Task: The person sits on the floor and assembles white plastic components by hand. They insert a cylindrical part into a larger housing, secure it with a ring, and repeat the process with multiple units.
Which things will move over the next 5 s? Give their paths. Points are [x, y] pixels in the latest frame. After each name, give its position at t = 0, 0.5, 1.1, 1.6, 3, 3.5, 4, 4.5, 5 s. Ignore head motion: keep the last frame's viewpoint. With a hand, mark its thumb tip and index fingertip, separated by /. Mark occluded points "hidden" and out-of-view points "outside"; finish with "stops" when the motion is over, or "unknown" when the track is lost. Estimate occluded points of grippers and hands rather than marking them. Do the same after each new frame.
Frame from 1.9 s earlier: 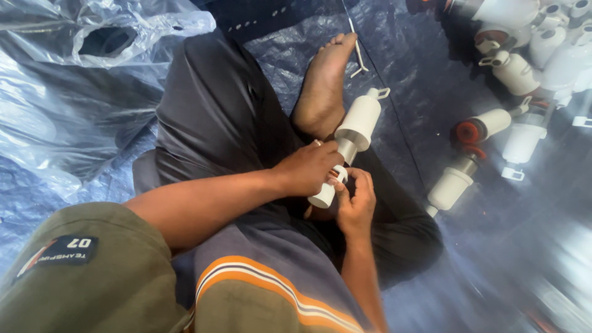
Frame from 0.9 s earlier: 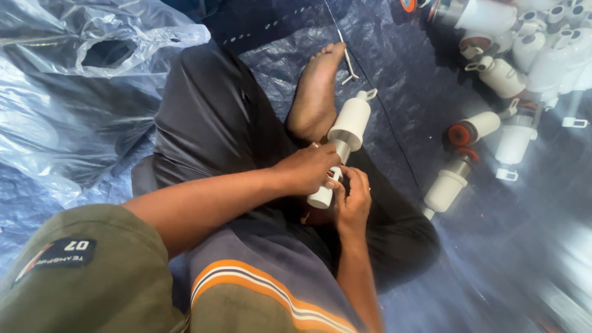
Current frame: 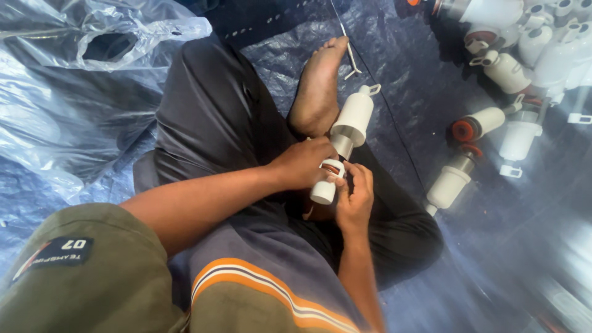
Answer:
left hand: [334, 177]/[334, 159] [332, 182]/[327, 162] [330, 172]/[331, 151] [325, 170]/[324, 152] [318, 187]/[331, 164] [328, 192]/[333, 171] [323, 179]/[330, 161] [331, 187]/[332, 170] [362, 113]/[327, 94]
right hand: [336, 175]/[345, 162] [323, 172]/[335, 161] [335, 174]/[346, 165] [335, 177]/[342, 167] [329, 188]/[340, 172] [328, 187]/[341, 175] [336, 186]/[349, 176] [332, 183]/[343, 175] [323, 215]/[357, 187]

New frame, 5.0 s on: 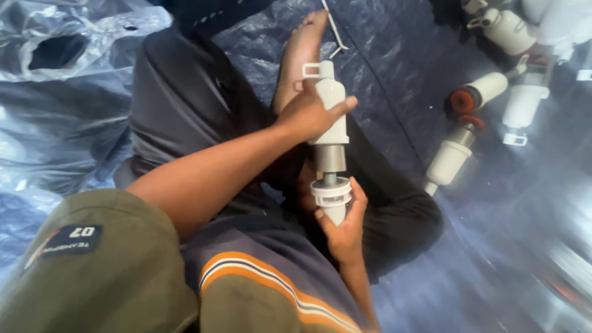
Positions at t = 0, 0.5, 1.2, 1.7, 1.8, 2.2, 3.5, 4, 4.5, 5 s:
white plastic flush valve with slotted base: [330, 143] [311, 143] [301, 123] [334, 107] [330, 102] [317, 87] [431, 51] [431, 59] [395, 60] [391, 60]
left hand: [349, 100]/[311, 84] [316, 123]/[324, 143] [299, 102]/[321, 118] [345, 115]/[338, 81] [342, 116]/[331, 81] [333, 104]/[330, 83] [442, 74]/[439, 42] [444, 85]/[441, 47] [418, 75]/[407, 62] [412, 69]/[392, 62]
right hand: [318, 210]/[351, 178] [358, 57]/[375, 44] [393, 139]/[446, 74] [311, 169]/[343, 154] [305, 166]/[334, 154] [307, 150]/[330, 140] [380, 113]/[422, 113] [396, 132]/[395, 116] [361, 122]/[399, 113] [363, 112]/[402, 118]

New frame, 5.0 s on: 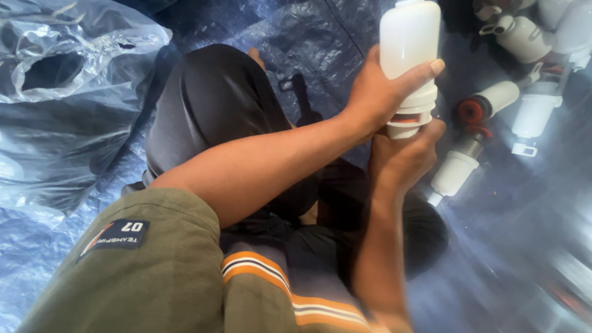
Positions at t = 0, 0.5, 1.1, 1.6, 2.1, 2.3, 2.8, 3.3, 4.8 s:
white plastic flush valve with slotted base: [410, 54] [403, 55] [429, 58] [418, 58] [438, 77] [422, 68] [408, 67] [408, 73] [390, 74]
left hand: [434, 66]/[411, 56] [430, 64]/[408, 55] [442, 88]/[438, 51] [437, 86]/[405, 54] [430, 120]/[447, 65] [427, 109]/[407, 63] [431, 90]/[414, 48] [432, 101]/[429, 41] [408, 96]/[390, 54]
right hand: [377, 109]/[419, 117] [375, 111]/[421, 117] [380, 123]/[410, 114] [369, 115]/[402, 110] [381, 147]/[373, 126] [368, 125]/[375, 112] [359, 122]/[374, 111] [355, 120]/[374, 110] [337, 124]/[346, 113]

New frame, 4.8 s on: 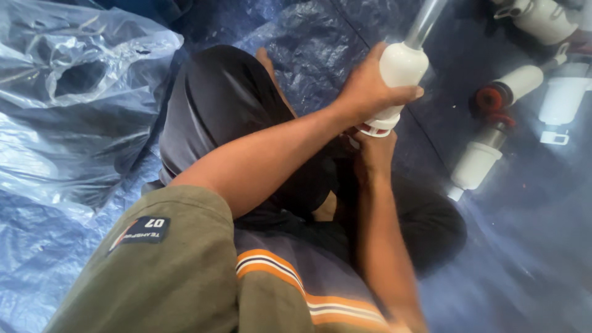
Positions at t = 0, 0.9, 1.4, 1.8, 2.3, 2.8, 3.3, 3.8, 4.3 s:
white plastic flush valve with slotted base: [400, 72] [414, 81] [410, 63] [421, 61] [406, 67] [398, 79] [384, 80] [389, 78] [395, 56]
black rubber sealing ring: hidden hidden hidden hidden hidden hidden [392, 89] [396, 83] [398, 57]
left hand: [418, 92]/[399, 53] [427, 77]/[433, 82] [429, 83]/[396, 39] [171, 53]/[159, 54] [126, 62]/[119, 60] unknown
right hand: [349, 125]/[358, 115] [388, 155]/[357, 142] [354, 124]/[364, 106] [387, 110]/[403, 98] [409, 100]/[442, 96] [397, 99]/[447, 84] [371, 97]/[416, 68] [428, 77]/[423, 67] [422, 52]/[424, 54]

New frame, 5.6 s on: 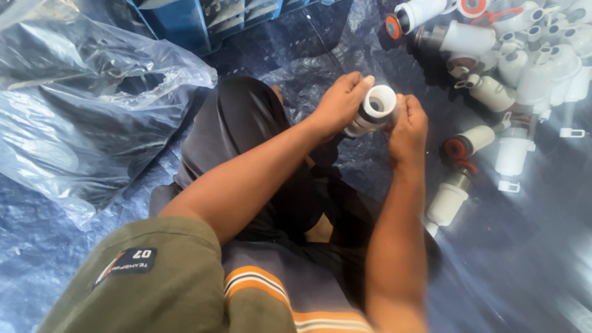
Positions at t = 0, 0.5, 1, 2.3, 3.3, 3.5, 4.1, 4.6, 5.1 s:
white plastic flush valve with slotted base: [372, 109] [385, 123] [392, 108] [389, 109] [394, 116] [395, 118] [392, 127] [386, 137] [388, 142]
black rubber sealing ring: [376, 108] [387, 123] [393, 109] [389, 111] [391, 117] [392, 116] [391, 127] [384, 138] [388, 143]
left hand: [373, 76]/[364, 95] [384, 92]/[371, 98] [380, 96]/[373, 92] [374, 106]/[394, 84] [377, 121]/[394, 99] [379, 121]/[396, 99] [376, 118]/[387, 103] [377, 122]/[384, 117] [383, 122]/[390, 111]
right hand: [401, 93]/[391, 105] [406, 116]/[396, 119] [404, 121]/[391, 117] [409, 113]/[405, 94] [392, 131]/[405, 108] [395, 133]/[409, 109] [408, 129]/[403, 118] [402, 134]/[398, 131] [403, 138]/[404, 130]

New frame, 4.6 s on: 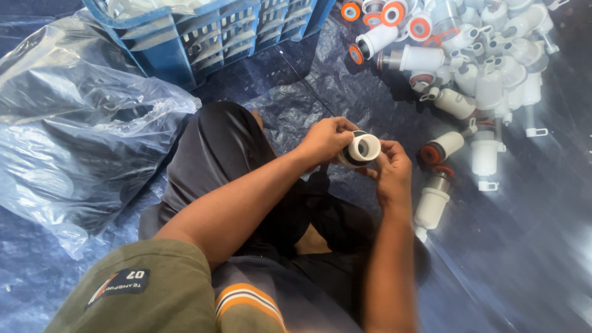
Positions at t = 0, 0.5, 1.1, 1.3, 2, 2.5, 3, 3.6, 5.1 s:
white plastic flush valve with slotted base: [360, 151] [362, 155] [372, 140] [375, 143] [371, 152] [282, 143] outside hidden hidden
black rubber sealing ring: [359, 152] [362, 156] [370, 140] [374, 144] [370, 152] [283, 184] outside hidden hidden
white valve body with orange seal: [374, 41] [374, 41] [374, 41] [374, 41] [374, 41] [374, 41] [374, 41] [374, 41] [408, 67]
left hand: [350, 137]/[357, 133] [355, 137]/[360, 127] [370, 150]/[377, 120] [373, 146]/[383, 126] [364, 149]/[372, 133] [269, 157]/[277, 139] outside outside [342, 105]/[329, 97]
right hand: [373, 147]/[371, 144] [375, 150]/[375, 143] [386, 150]/[389, 137] [386, 152]/[387, 140] [387, 158]/[385, 150] [306, 192]/[303, 179] [251, 172]/[240, 168] [279, 169]/[274, 167] [423, 129]/[435, 120]

